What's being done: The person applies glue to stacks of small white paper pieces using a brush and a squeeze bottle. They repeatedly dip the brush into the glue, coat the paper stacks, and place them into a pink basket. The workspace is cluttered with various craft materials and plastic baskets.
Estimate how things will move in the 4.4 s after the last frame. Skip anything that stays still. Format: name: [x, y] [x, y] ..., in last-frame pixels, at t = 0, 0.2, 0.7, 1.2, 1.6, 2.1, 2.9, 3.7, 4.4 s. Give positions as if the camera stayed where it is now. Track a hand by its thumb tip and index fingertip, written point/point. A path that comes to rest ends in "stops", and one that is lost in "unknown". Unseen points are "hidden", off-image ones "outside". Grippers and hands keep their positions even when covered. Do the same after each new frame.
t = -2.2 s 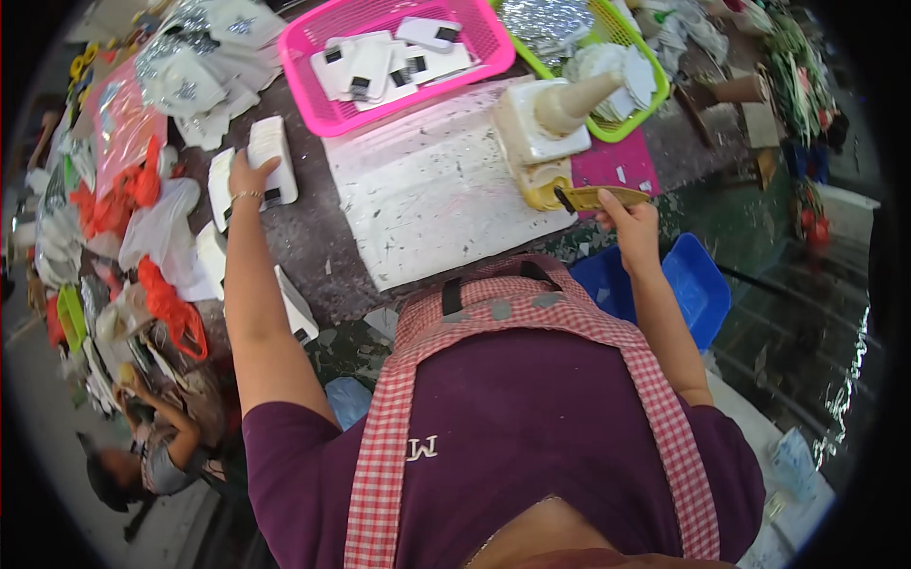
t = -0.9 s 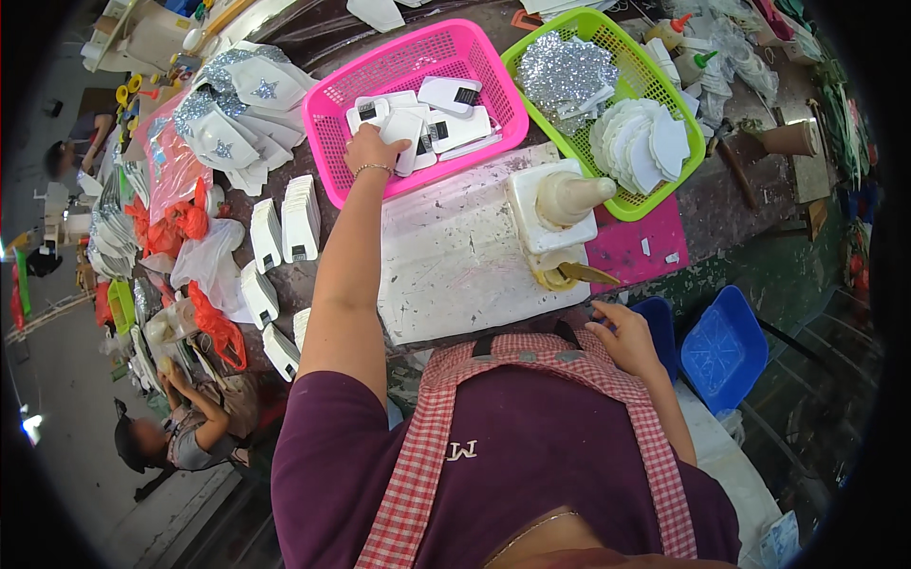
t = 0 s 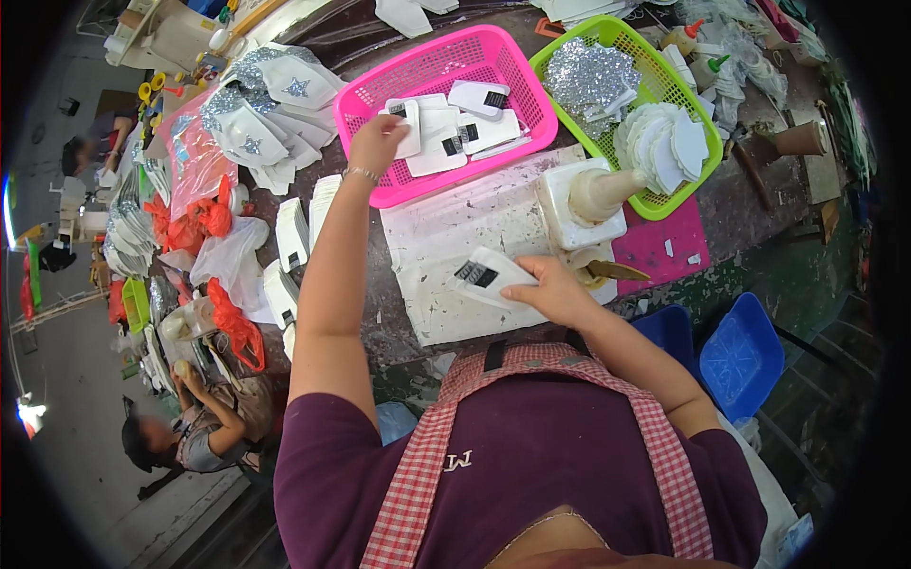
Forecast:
stack of white paper pieces with black labels: [492, 277] [500, 275] [504, 218] [498, 261] [489, 265] [490, 277] [473, 313] [518, 304] [499, 284]
left hand: [416, 141]/[401, 126] [410, 137]/[375, 119] [455, 203]/[464, 199] [433, 163]/[425, 129] [415, 136]/[421, 144] [420, 128]/[384, 110] [461, 137]/[458, 127] [450, 132]/[435, 113] [457, 122]/[443, 113]
right hand: [505, 296]/[501, 260] [508, 287]/[501, 263] [504, 219]/[497, 200] [498, 266]/[492, 249] [492, 271]/[485, 254] [492, 287]/[487, 270] [489, 327]/[475, 287] [534, 334]/[511, 306] [504, 308]/[498, 280]

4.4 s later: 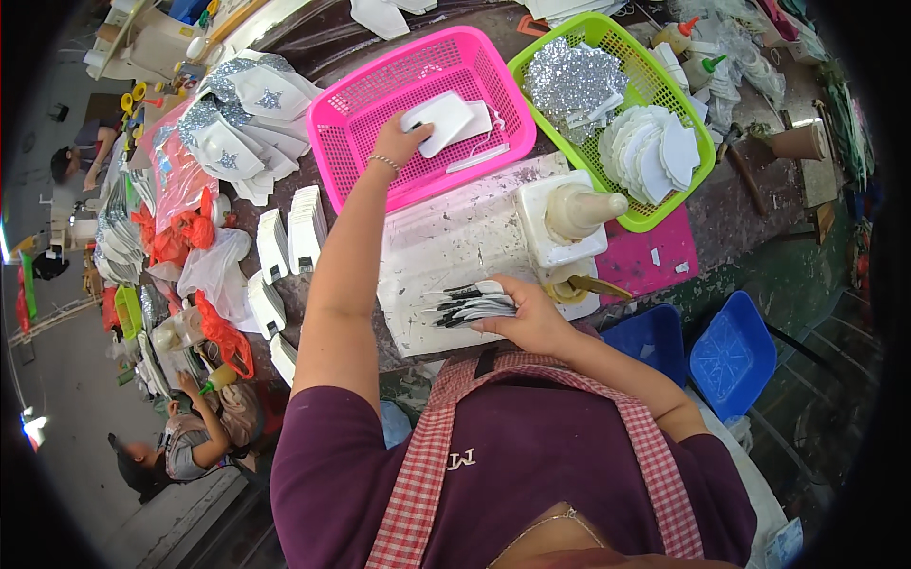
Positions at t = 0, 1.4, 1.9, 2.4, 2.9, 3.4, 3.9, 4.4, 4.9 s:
stack of white paper pieces with black labels: [473, 304] [503, 309] [404, 295] [410, 293] [425, 301] [425, 302] [414, 319] [400, 374] [407, 376]
left hand: [434, 129]/[421, 118] [438, 152]/[436, 148] [359, 321]/[373, 264] [376, 317]/[389, 278] [391, 303]/[404, 290] [396, 310]/[395, 289] [425, 328]/[405, 304] [405, 391]/[398, 332] [395, 401]/[392, 338]
right hand: [478, 328]/[473, 299] [499, 331]/[496, 290] [417, 311]/[419, 248] [418, 313]/[415, 267] [423, 307]/[417, 280] [430, 300]/[425, 288] [441, 315]/[420, 295] [433, 406]/[439, 372] [436, 396]/[473, 382]

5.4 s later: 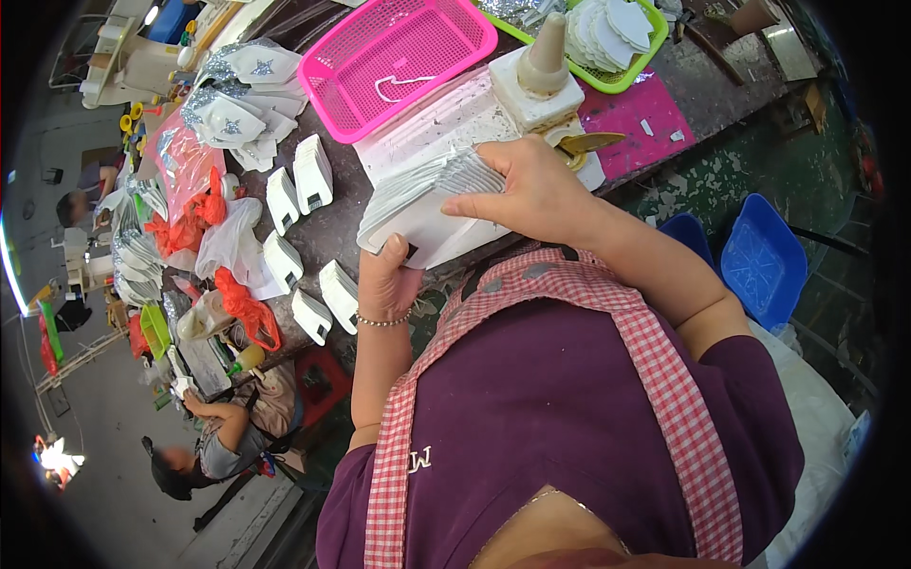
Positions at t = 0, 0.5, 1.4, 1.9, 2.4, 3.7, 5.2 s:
yellow glue brush: [592, 141] [592, 141] [592, 141] [592, 141] [592, 141] [592, 141] [546, 205]
stack of white paper pieces with black labels: [428, 208] [441, 207] [434, 215] [467, 244] [477, 237] [473, 231] [453, 232]
left hand: [409, 236]/[406, 187] [423, 229]/[419, 184] [419, 233]/[415, 184] [476, 280]/[459, 217] [491, 272]/[477, 216] [482, 252]/[480, 205] [470, 240]/[470, 187]
right hand: [460, 211]/[474, 189] [473, 215]/[465, 175] [463, 218]/[455, 187] [484, 249]/[472, 222] [498, 241]/[487, 212] [612, 156]/[607, 162] [558, 210]/[537, 198]

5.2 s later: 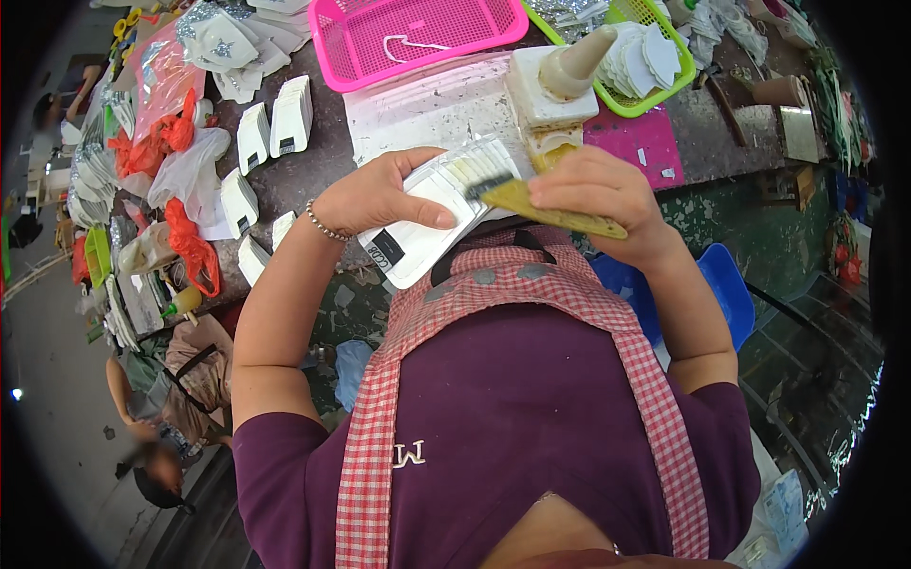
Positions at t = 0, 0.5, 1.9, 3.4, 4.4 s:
yellow glue brush: [548, 208] [515, 197] [551, 161] [546, 186] [510, 209]
stack of white paper pieces with black labels: [436, 211] [426, 223] [428, 217] [418, 243] [413, 247]
left hand: [454, 224]/[461, 168] [449, 234]/[460, 180] [439, 230]/[452, 168] [403, 257]/[430, 195] [415, 250]/[433, 189]
right hand: [556, 216]/[541, 199] [524, 211]/[507, 187] [551, 173]/[542, 154] [552, 191]/[543, 174] [525, 220]/[510, 202]

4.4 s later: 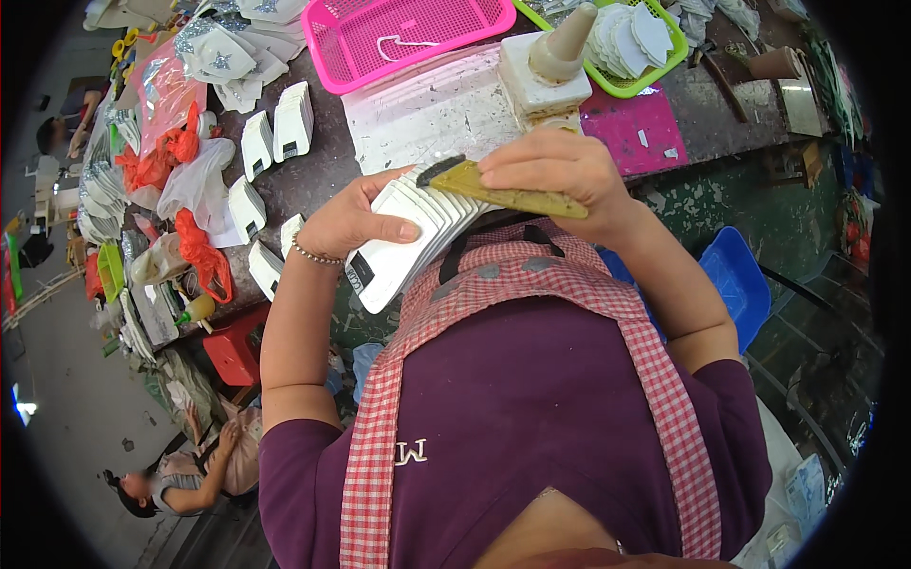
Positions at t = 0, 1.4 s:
yellow glue brush: [505, 191] [563, 165]
stack of white paper pieces with black labels: [413, 236] [347, 210]
left hand: [414, 237]/[431, 180] [346, 201]/[339, 196]
right hand: [518, 199]/[501, 181] [561, 172]/[557, 159]

